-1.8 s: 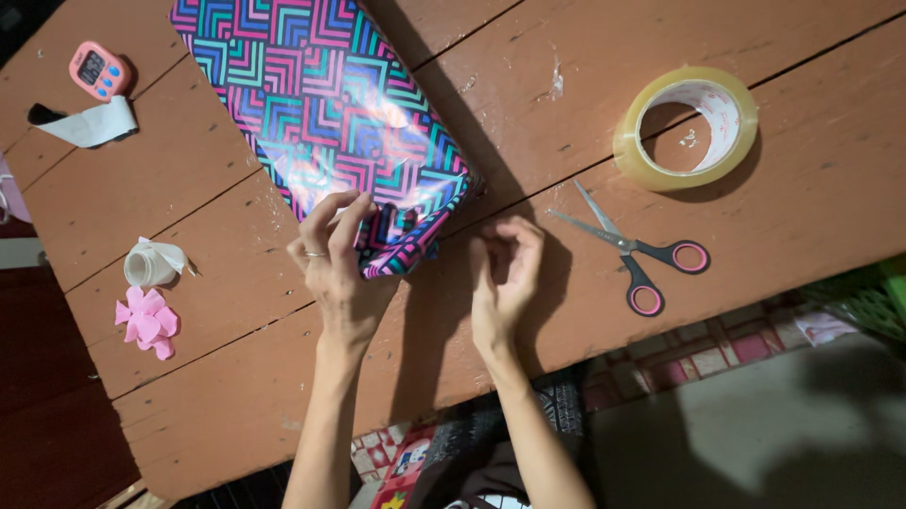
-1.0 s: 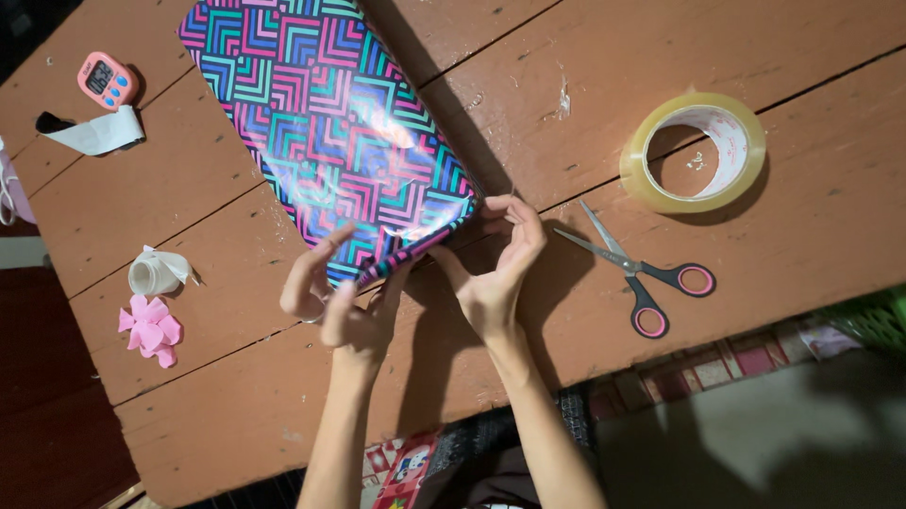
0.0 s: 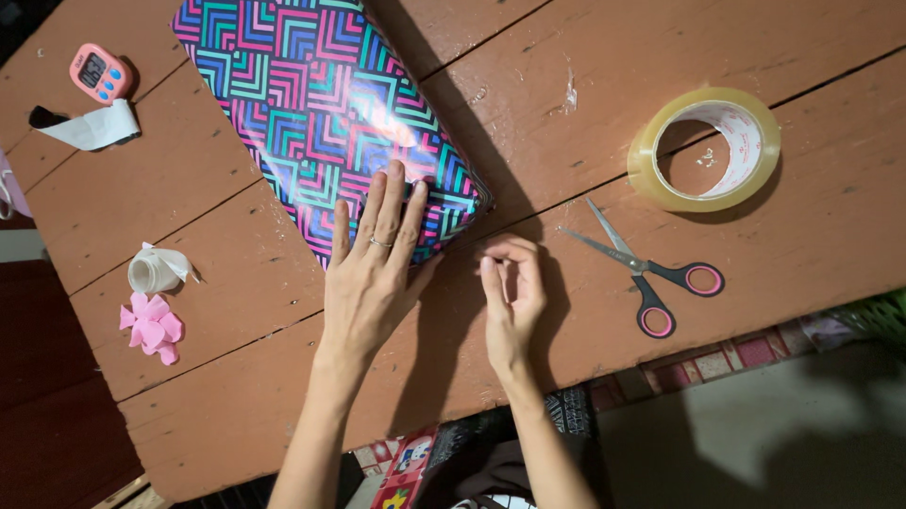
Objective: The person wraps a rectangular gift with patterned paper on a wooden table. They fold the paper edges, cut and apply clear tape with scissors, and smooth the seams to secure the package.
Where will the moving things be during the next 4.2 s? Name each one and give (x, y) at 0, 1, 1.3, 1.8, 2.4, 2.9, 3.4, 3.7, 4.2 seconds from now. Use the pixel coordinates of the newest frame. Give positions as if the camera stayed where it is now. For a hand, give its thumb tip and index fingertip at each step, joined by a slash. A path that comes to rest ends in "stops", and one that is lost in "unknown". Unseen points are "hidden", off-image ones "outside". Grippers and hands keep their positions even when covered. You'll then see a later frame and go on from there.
left hand: (436, 254)/(420, 181) (426, 266)/(422, 184) (425, 267)/(422, 184) (428, 265)/(423, 184) (427, 267)/(424, 184) (429, 267)/(424, 185) (429, 265)/(423, 185) (425, 267)/(423, 185) (438, 254)/(423, 182)
right hand: (487, 264)/(489, 255) (460, 261)/(449, 242) (460, 262)/(451, 246) (465, 264)/(456, 262) (458, 259)/(446, 248) (450, 263)/(447, 252) (445, 256)/(448, 251) (450, 245)/(460, 244) (450, 243)/(469, 236)

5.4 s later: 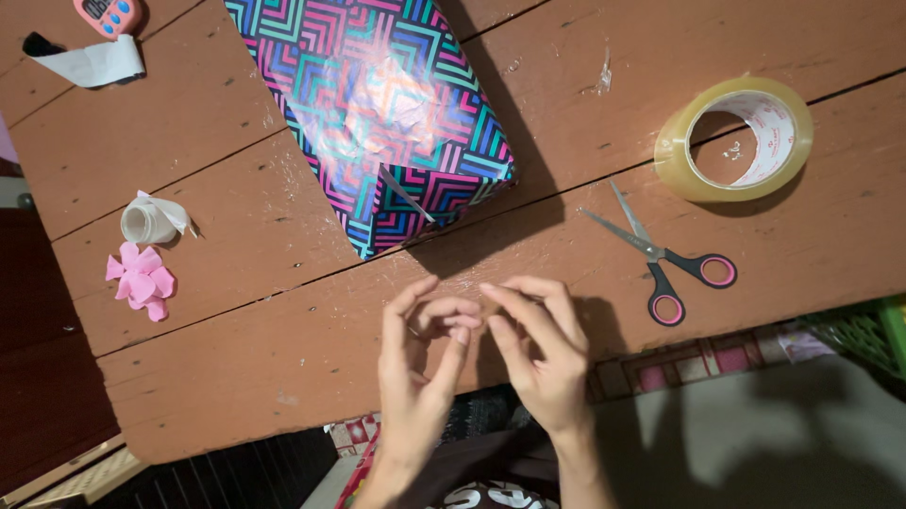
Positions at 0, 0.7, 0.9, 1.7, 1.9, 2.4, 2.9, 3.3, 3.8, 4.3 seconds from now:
left hand: (466, 333)/(432, 277) (461, 345)/(424, 297) (446, 332)/(404, 290) (430, 296)/(431, 242) (429, 296)/(432, 243) (431, 296)/(431, 242) (433, 296)/(426, 240) (437, 297)/(429, 244) (429, 308)/(436, 257) (451, 309)/(448, 273)
right hand: (495, 315)/(492, 287) (487, 333)/(487, 325) (485, 327)/(487, 320) (457, 241)/(463, 234) (456, 241)/(484, 218) (454, 241)/(488, 231) (455, 234)/(485, 226) (452, 230)/(483, 225) (470, 216)/(498, 218) (467, 257)/(465, 233)

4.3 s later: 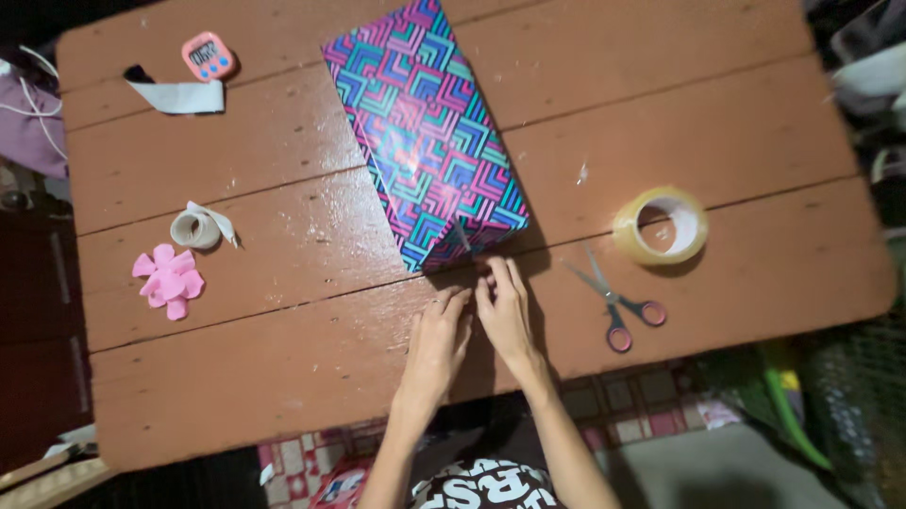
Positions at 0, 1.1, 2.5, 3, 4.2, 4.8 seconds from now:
roll of clear tape: (660, 226) (660, 226) (610, 277) (611, 279) (639, 261) (634, 257)
black and pink scissors: (612, 298) (710, 278) (683, 271) (671, 267) (616, 357) (598, 333)
left hand: (468, 317)/(469, 287) (560, 303)/(550, 280) (597, 263)/(581, 252) (581, 265)/(579, 258) (601, 232)/(590, 247) (592, 253)/(587, 249)
right hand: (482, 278)/(483, 259) (696, 309)/(713, 286) (621, 286)/(644, 262) (611, 283)/(632, 263) (604, 395)/(587, 379) (584, 359)/(579, 362)

